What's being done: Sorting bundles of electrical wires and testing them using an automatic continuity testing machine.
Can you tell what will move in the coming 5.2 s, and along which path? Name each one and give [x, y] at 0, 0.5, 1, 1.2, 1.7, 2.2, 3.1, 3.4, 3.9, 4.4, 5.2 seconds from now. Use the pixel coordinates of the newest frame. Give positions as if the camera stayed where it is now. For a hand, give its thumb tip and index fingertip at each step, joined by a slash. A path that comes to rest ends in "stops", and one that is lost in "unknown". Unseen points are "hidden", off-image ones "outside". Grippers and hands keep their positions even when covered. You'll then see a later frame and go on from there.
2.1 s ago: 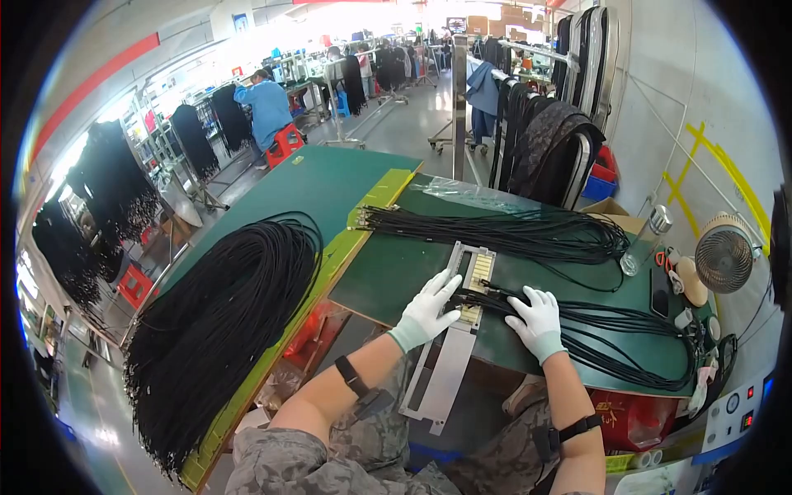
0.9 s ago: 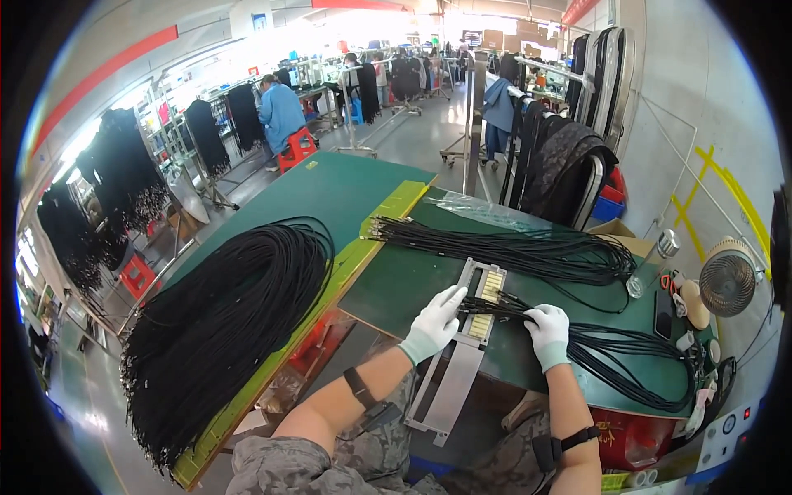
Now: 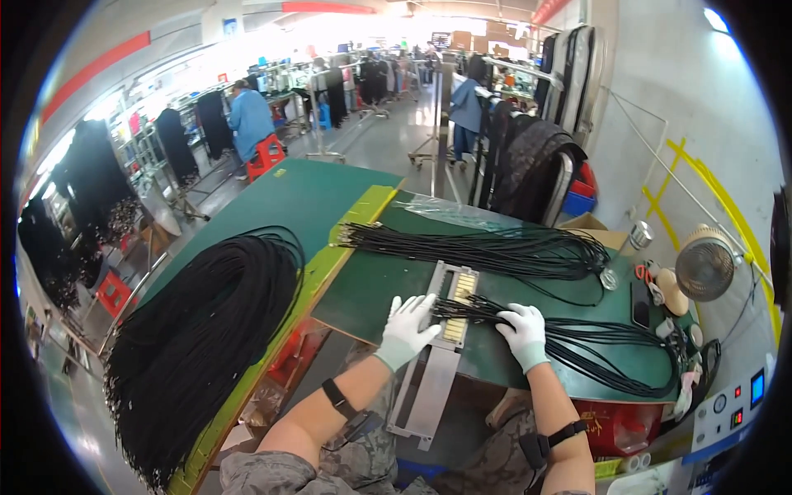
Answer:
small looped bundle of black cables with metal connectors: [582, 343] [584, 344] [584, 342] [584, 342] [584, 341] [584, 344] [579, 340] [575, 339] [571, 343] [558, 337] [566, 337]
right hand: [502, 327]/[503, 315] [502, 332]/[505, 323] [500, 335]/[506, 326] [500, 335]/[506, 325] [493, 325]/[504, 305] [497, 323]/[504, 308] [485, 331]/[487, 327] [478, 335]/[479, 329] [468, 346]/[467, 335] [443, 348]/[446, 340] [481, 346]/[485, 346]

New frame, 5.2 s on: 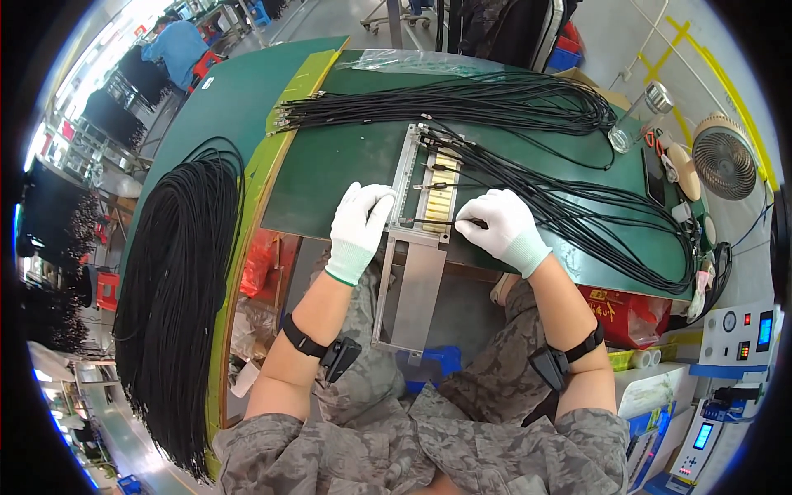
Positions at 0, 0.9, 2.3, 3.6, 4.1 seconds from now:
small looped bundle of black cables with metal connectors: [569, 210] hidden [597, 226] [598, 228] [581, 215]
left hand: [386, 200]/[390, 197] [437, 233]/[435, 201] [377, 183]/[376, 168] [369, 180]/[372, 165] [384, 180]/[388, 166]
right hand: [462, 223]/[466, 223] [462, 176]/[464, 165] [448, 192]/[455, 182] [455, 204]/[462, 199] [455, 191]/[459, 178]

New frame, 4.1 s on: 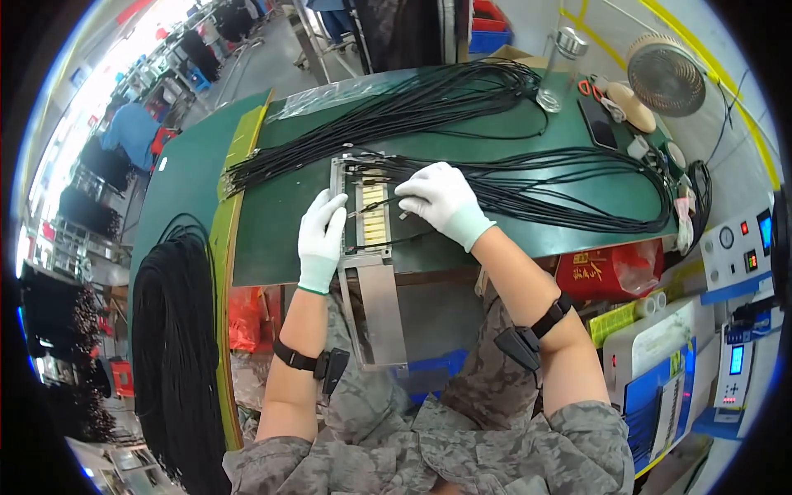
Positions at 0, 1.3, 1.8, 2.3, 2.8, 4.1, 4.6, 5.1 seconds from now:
small looped bundle of black cables with metal connectors: [532, 189] [529, 192] [523, 187] [516, 194] [512, 186] [526, 195] [522, 196] [527, 190]
left hand: [339, 212]/[340, 198] [366, 237]/[361, 238] [340, 231]/[342, 229] [331, 231]/[338, 226] [380, 254]/[373, 236] [329, 226]/[327, 231] [327, 231]/[333, 229] [379, 246]/[374, 226]
right hand: [403, 204]/[404, 191] [367, 233]/[373, 226] [405, 226]/[405, 220] [407, 231]/[406, 226] [399, 232]/[397, 225] [396, 222]/[401, 217] [405, 223]/[414, 221] [395, 219]/[404, 214]

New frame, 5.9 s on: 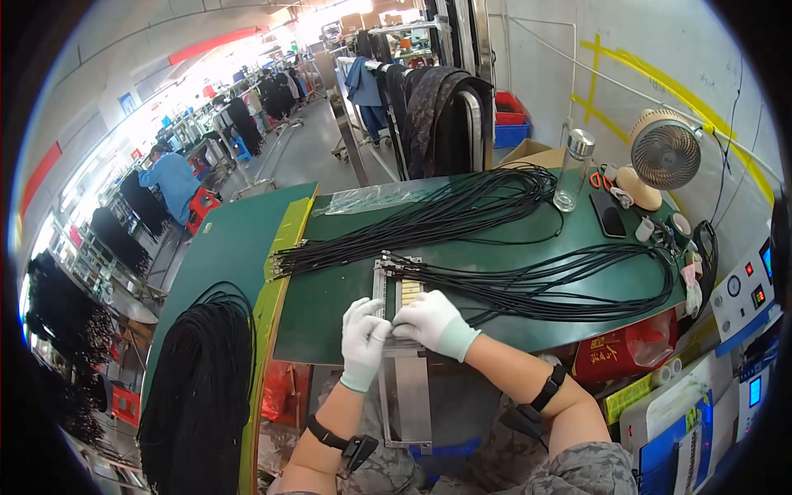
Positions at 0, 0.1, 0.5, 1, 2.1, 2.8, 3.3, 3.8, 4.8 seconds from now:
small looped bundle of black cables with metal connectors: [532, 287] [533, 289] [534, 285] [534, 288] [549, 283] [546, 281] [541, 289] [540, 287] [556, 285]
left hand: [384, 322]/[382, 326] [374, 322]/[371, 326] [365, 311]/[365, 311] [366, 315]/[369, 314] [378, 310]/[379, 311] [363, 306]/[364, 307] [366, 310]/[369, 307] [379, 311]/[380, 306] [374, 297]/[371, 300]
right hand: [400, 331]/[405, 323] [412, 325]/[417, 318] [424, 310]/[432, 309] [432, 311]/[440, 311] [435, 300]/[438, 296] [424, 309]/[429, 306] [442, 300]/[446, 298] [441, 306]/[443, 304] [451, 286]/[453, 283]

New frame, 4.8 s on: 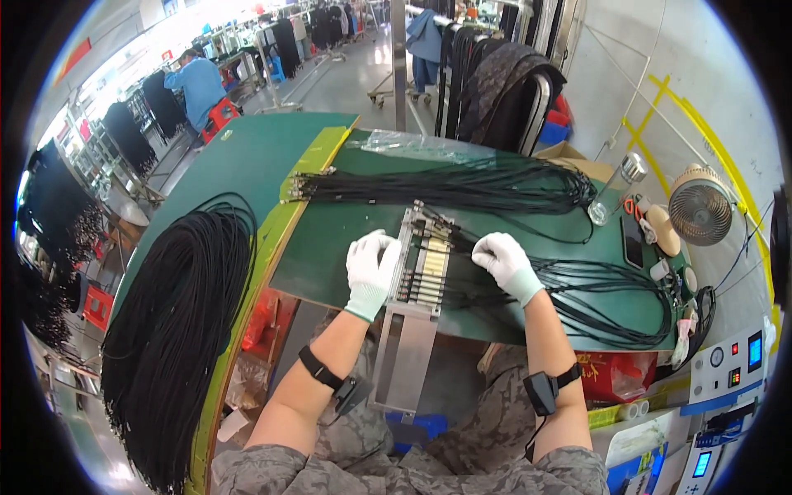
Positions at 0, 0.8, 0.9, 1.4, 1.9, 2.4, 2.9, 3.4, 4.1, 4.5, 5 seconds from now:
small looped bundle of black cables with metal connectors: [575, 288] [557, 287] [554, 285] [557, 287] [562, 283] [562, 285] [567, 285] [567, 289] [593, 300] [571, 291] [572, 288]
left hand: [394, 246]/[389, 248] [419, 266]/[408, 266] [419, 265]/[407, 266] [394, 251]/[383, 259] [389, 247]/[389, 246] [389, 249]/[389, 251] [426, 272]/[427, 261] [421, 282]/[424, 272] [398, 257]/[399, 252] [414, 271]/[410, 269] [410, 268]/[408, 273]
right hand: [475, 256]/[478, 255] [426, 280]/[430, 267] [429, 280]/[432, 267] [444, 267]/[449, 264] [456, 263]/[461, 262] [459, 263]/[464, 262] [454, 266]/[458, 264] [463, 259]/[468, 250] [461, 265]/[465, 260] [420, 281]/[428, 270] [432, 278]/[437, 268]

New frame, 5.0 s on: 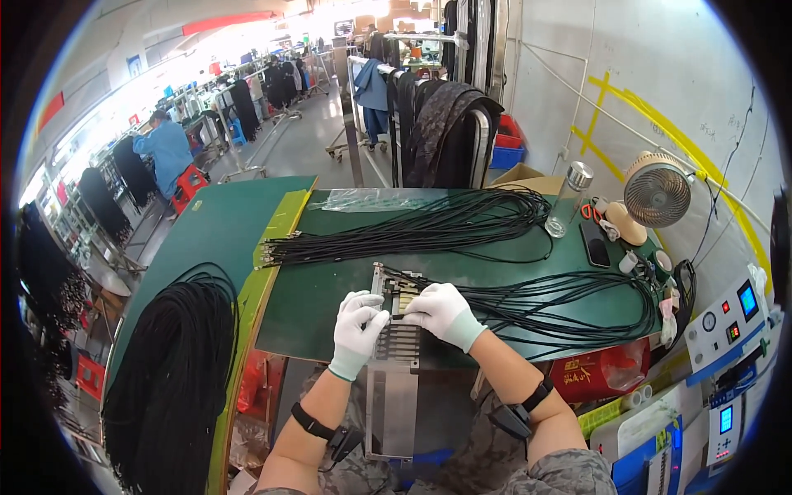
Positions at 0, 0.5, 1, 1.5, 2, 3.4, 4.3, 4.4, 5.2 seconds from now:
small looped bundle of black cables with metal connectors: [538, 303] [539, 302] [539, 302] [534, 309] [535, 306] [527, 307] [518, 307] [518, 308] [537, 308]
left hand: [382, 315]/[380, 321] [358, 306]/[364, 317] [368, 303]/[364, 304] [363, 305]/[368, 301] [404, 325]/[405, 312] [391, 309]/[386, 311] [385, 304]/[384, 317] [383, 303]/[381, 316] [367, 301]/[368, 301]
right hand: [404, 321]/[407, 311] [421, 308]/[424, 304] [418, 312]/[419, 307] [432, 313]/[427, 309] [428, 312]/[427, 308] [400, 317]/[403, 308] [395, 313]/[394, 308] [398, 312]/[398, 306] [436, 305]/[440, 306]

